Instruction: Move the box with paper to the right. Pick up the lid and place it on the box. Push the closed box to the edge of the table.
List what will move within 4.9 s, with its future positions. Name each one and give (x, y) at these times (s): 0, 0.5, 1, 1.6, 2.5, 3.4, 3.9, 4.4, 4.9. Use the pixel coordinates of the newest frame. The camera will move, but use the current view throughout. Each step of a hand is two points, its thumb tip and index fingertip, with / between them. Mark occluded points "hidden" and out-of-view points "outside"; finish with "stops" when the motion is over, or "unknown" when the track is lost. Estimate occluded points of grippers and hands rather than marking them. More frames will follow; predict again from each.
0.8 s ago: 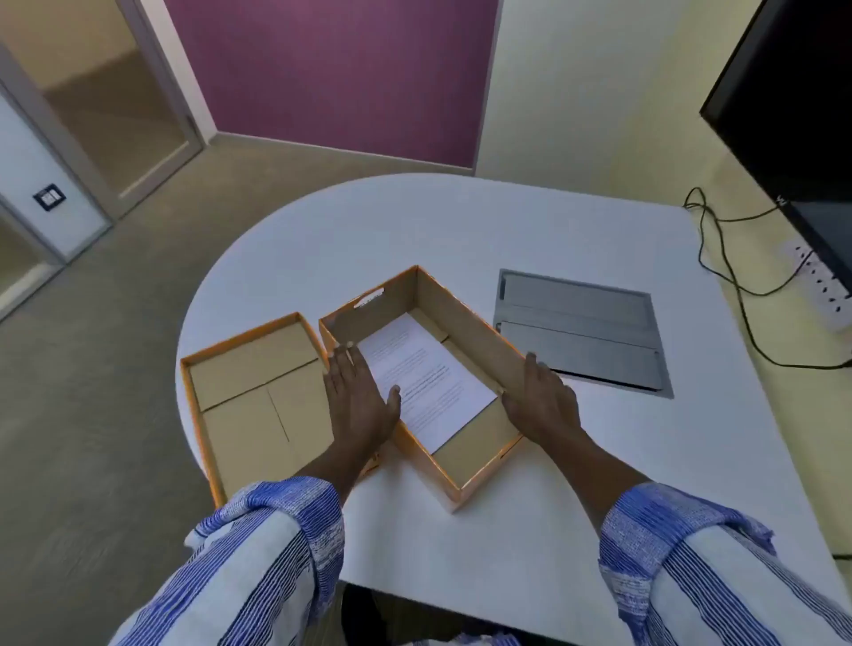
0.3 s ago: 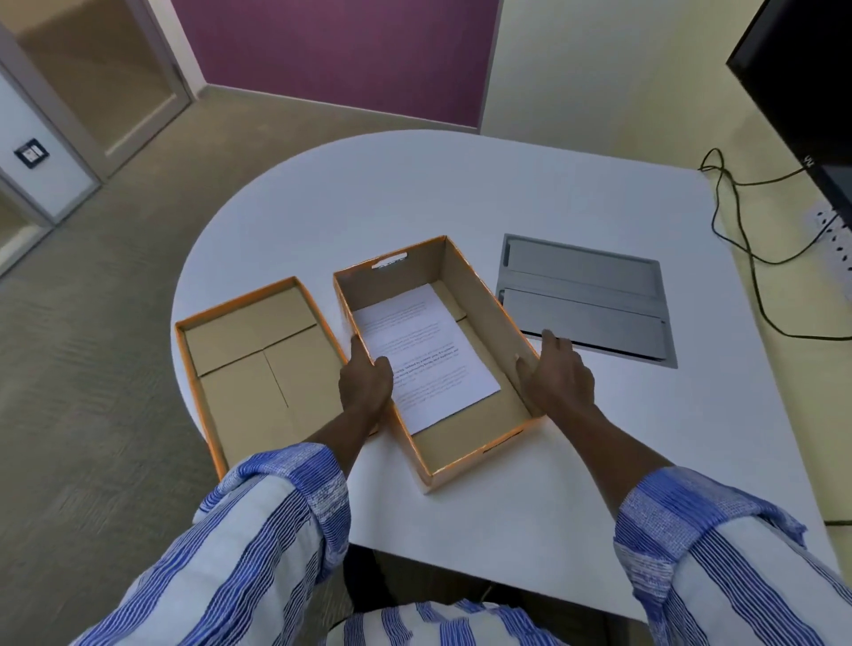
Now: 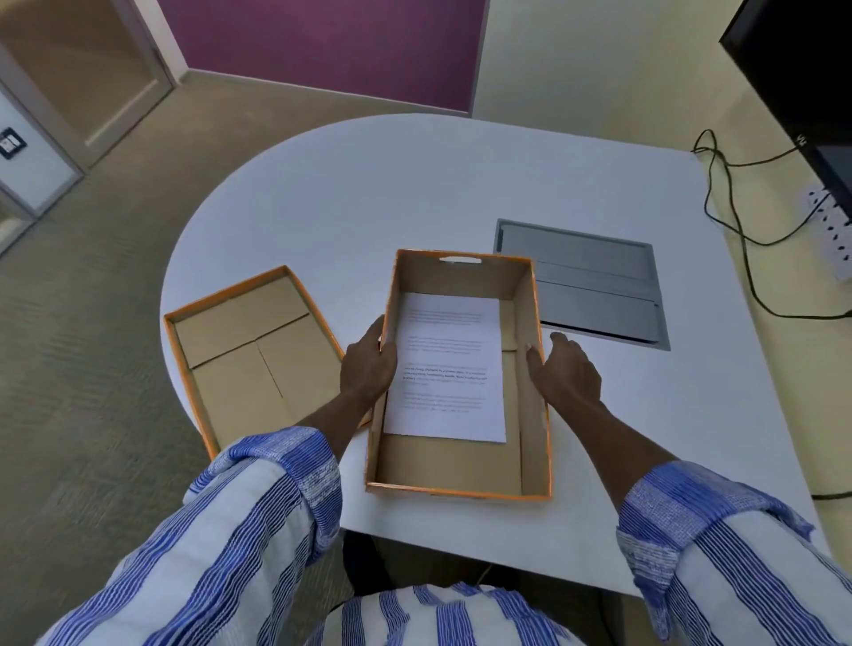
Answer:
orange cardboard box with paper: (459, 376) (467, 404) stops
orange box lid: (260, 362) (260, 362) (260, 362) (251, 374) (225, 306) (475, 349) (489, 386) (484, 391) (486, 411)
left hand: (385, 341)/(386, 314) (405, 357)/(400, 340) (292, 371)/(274, 366) (209, 437)/(191, 424) (219, 343)/(255, 362) (409, 335)/(382, 340) (432, 375)/(394, 360) (428, 449)/(378, 430) (440, 500)/(382, 456)
right hand: (532, 348)/(556, 339) (547, 371)/(561, 356) (381, 325)/(404, 286) (312, 393)/(344, 364) (229, 328)/(244, 326) (558, 343)/(556, 351) (540, 412)/(557, 402) (524, 456)/(553, 428) (518, 499)/(550, 447)

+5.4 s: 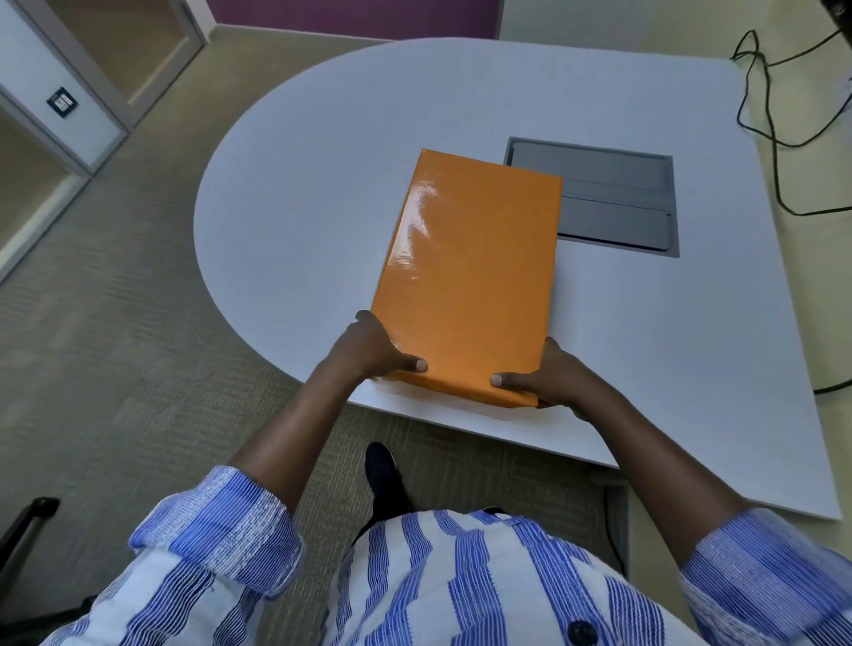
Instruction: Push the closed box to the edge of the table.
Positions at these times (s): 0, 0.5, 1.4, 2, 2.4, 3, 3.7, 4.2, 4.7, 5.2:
orange cardboard box with paper: (463, 293) (463, 293) (463, 293) (463, 293) (463, 293) (467, 290) (642, 313) (675, 328) (720, 333) (792, 343)
orange box lid: (466, 276) (468, 275) (468, 281) (477, 291) (475, 293) (467, 279) (647, 306) (686, 321) (733, 325) (808, 336)
left hand: (426, 366)/(367, 320) (417, 368)/(375, 328) (419, 195)/(401, 210) (428, 161)/(431, 179) (429, 165)/(424, 175) (415, 218)/(433, 241) (579, 237)/(586, 258) (598, 247)/(629, 271) (643, 253)/(669, 277) (721, 251)/(695, 282)
right hand: (492, 379)/(529, 340) (485, 384)/(532, 339) (520, 207)/(539, 222) (534, 174)/(547, 190) (534, 177)/(561, 191) (525, 231)/(529, 269) (730, 249)/(718, 288) (742, 270)/(790, 265) (678, 300)/(702, 268) (754, 306)/(781, 274)

